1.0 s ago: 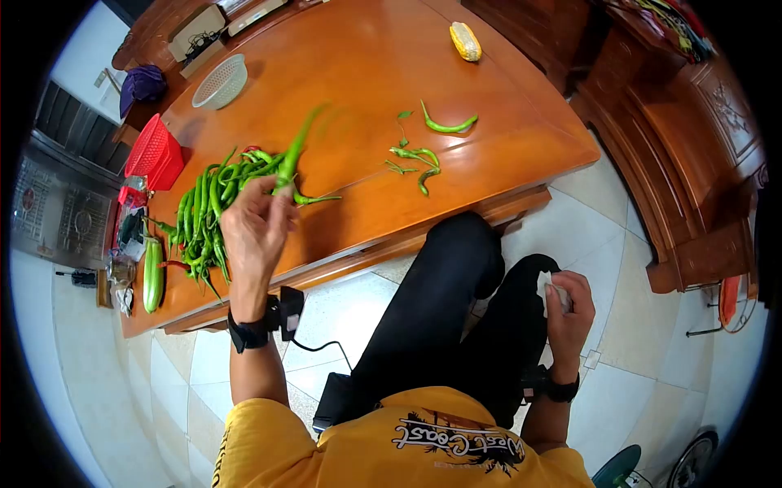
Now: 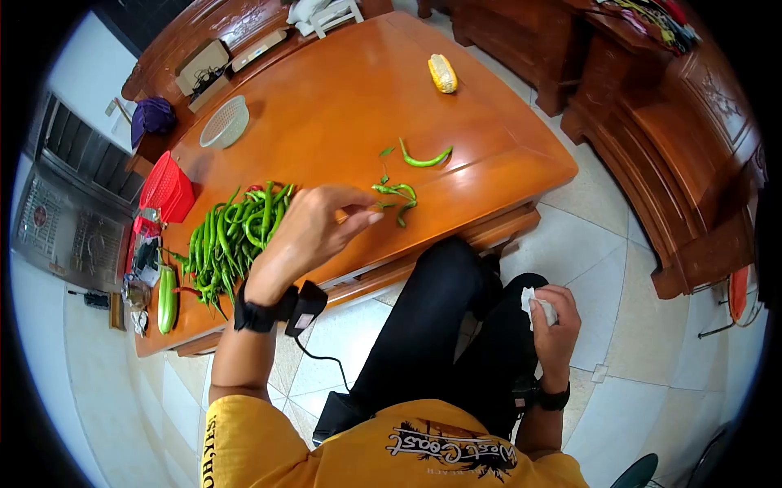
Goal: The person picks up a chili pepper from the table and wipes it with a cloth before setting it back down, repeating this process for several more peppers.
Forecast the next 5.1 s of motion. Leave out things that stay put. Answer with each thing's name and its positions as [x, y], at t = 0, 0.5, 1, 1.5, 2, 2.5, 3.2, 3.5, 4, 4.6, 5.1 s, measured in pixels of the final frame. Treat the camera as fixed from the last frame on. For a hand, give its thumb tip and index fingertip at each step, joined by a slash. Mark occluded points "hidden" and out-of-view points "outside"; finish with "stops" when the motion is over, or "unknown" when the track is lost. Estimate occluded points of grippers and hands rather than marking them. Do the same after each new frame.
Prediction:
curved green chili pepper: [422, 162] [424, 164] [443, 182] [493, 330] [481, 327] [475, 312] [493, 306] [491, 318] [489, 322] [481, 313] [470, 302]
crumpled white cloth: [538, 306] [548, 317] [544, 321] [520, 335] [506, 329] [493, 329] [491, 330] [516, 320] [518, 321] [508, 322] [489, 327]
left hand: [371, 216]/[366, 203] [404, 170]/[412, 156] [434, 191]/[433, 185] [490, 334]/[501, 328] [478, 340]/[488, 327] [470, 322]/[480, 315] [465, 324]/[483, 323] [467, 333]/[486, 335] [464, 336]/[481, 337] [461, 332]/[477, 331] [453, 321]/[464, 322]
right hand: [536, 303]/[538, 295] [546, 315]/[549, 306] [542, 317]/[545, 309] [513, 329]/[520, 321] [503, 324]/[506, 315] [484, 327]/[487, 315] [485, 329]/[491, 320] [510, 316]/[518, 309] [513, 316]/[519, 309] [501, 318]/[507, 310] [481, 326]/[483, 318]

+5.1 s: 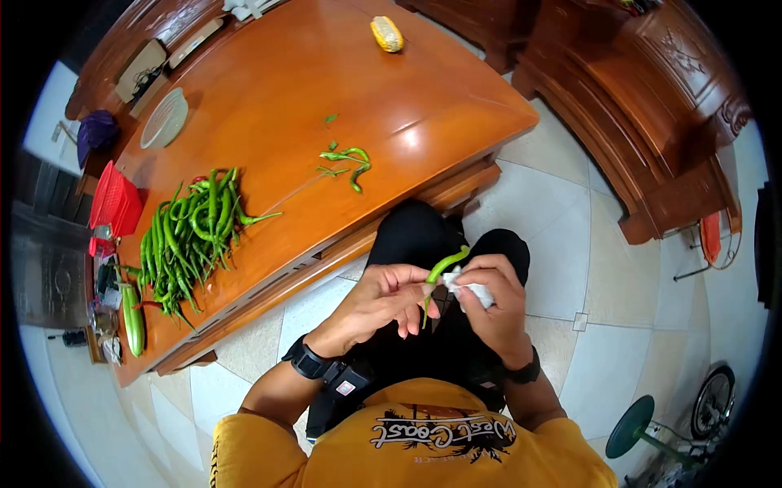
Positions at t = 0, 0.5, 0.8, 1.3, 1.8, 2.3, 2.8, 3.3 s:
curved green chili pepper: [444, 264] [219, 194] [178, 211] hidden hidden hidden hidden hidden
crumpled white cloth: [469, 288] [483, 263] [498, 242] [468, 234] [413, 280] [480, 263] [476, 190] [464, 196]
left hand: [429, 287]/[441, 286] [218, 219]/[226, 222] [181, 224]/[184, 223] [138, 280]/[139, 277] [169, 331]/[165, 332] [192, 351]/[177, 330] [175, 368]/[178, 347] [180, 370]/[183, 348]
right hand: [460, 289]/[462, 279] [479, 261]/[480, 253] [491, 237]/[491, 227] [465, 225]/[455, 216] [404, 282]/[397, 270] [466, 268]/[468, 252] [466, 199]/[462, 184] [456, 207]/[450, 195]

